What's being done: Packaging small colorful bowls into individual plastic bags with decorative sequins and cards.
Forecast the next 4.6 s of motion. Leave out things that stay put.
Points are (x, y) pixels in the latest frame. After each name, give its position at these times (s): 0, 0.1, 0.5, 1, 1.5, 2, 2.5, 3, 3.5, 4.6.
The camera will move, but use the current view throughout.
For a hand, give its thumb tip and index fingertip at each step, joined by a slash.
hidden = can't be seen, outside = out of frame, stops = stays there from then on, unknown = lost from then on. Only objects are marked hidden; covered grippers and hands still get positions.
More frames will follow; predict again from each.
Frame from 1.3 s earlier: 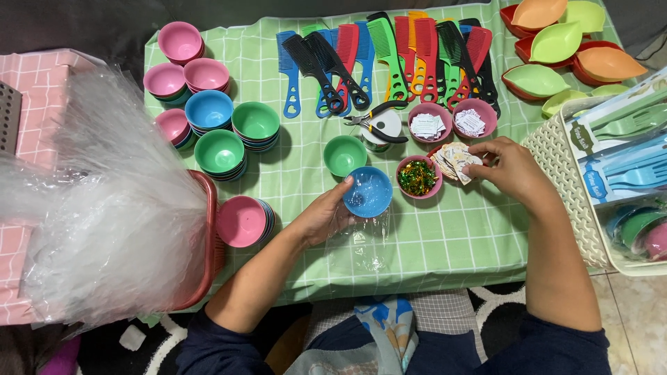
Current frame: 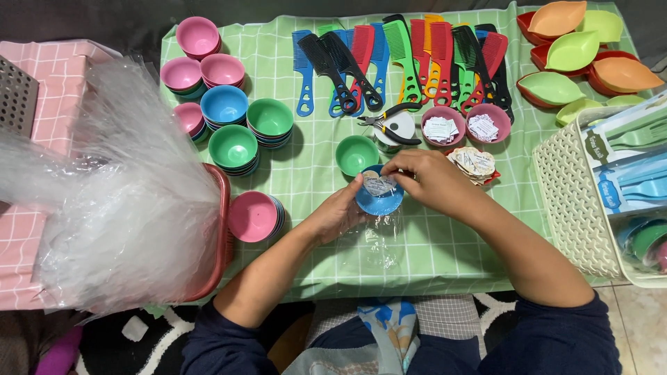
small blue bowl: (378, 192) (378, 191) (374, 189) (370, 196) (368, 208) (378, 203) (371, 220) (372, 213) (362, 203) (373, 201)
clear plastic bag: (379, 221) (379, 220) (372, 218) (365, 221) (366, 225) (373, 218) (369, 227) (372, 212) (361, 196) (372, 193)
heart-shaped paper card: (378, 184) (377, 182) (377, 182) (372, 191) (371, 203) (379, 195) (374, 215) (375, 214) (363, 201) (381, 199)
left hand: (361, 174)/(382, 182) (360, 175)/(380, 182) (353, 167)/(381, 175) (353, 173)/(377, 182) (354, 171)/(380, 176) (361, 177)/(381, 182) (364, 179)/(381, 185) (362, 181)/(377, 169) (345, 176)/(362, 163) (348, 172)/(360, 167)
right hand: (393, 175)/(384, 176) (390, 175)/(386, 175) (398, 180)/(392, 171) (379, 191)/(374, 172) (383, 183)/(385, 182) (385, 179)/(385, 177) (379, 189)/(378, 186) (385, 189)/(390, 185) (396, 174)/(399, 143) (392, 171)/(397, 174)

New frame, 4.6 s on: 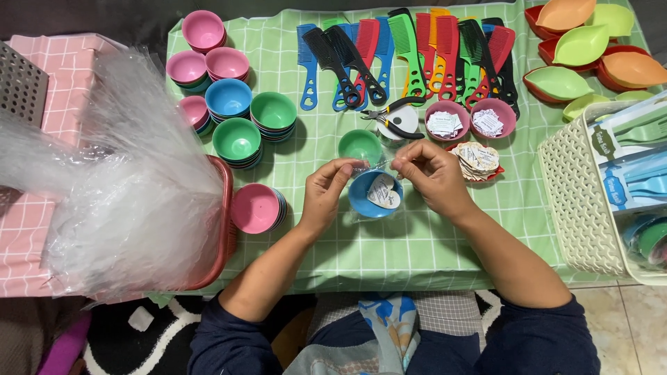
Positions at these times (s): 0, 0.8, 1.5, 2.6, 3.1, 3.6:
small blue bowl: (375, 194) (395, 191) (365, 206) (363, 207) (362, 212) (368, 198)
clear plastic bag: (374, 185) (389, 183) (366, 197) (365, 195) (366, 198) (368, 190)
heart-shaped paper card: (384, 192) (373, 200) (364, 208) (364, 209) (365, 214) (372, 202)
left hand: (350, 164)/(362, 160) (375, 180)/(382, 169) (365, 176)/(374, 168) (364, 175)/(367, 173) (357, 175)/(362, 181) (367, 186)/(359, 173)
right hand: (395, 164)/(400, 167) (385, 172)/(383, 167) (389, 178)/(390, 147) (374, 171)/(359, 147) (369, 175)/(371, 176) (371, 172)/(368, 176)

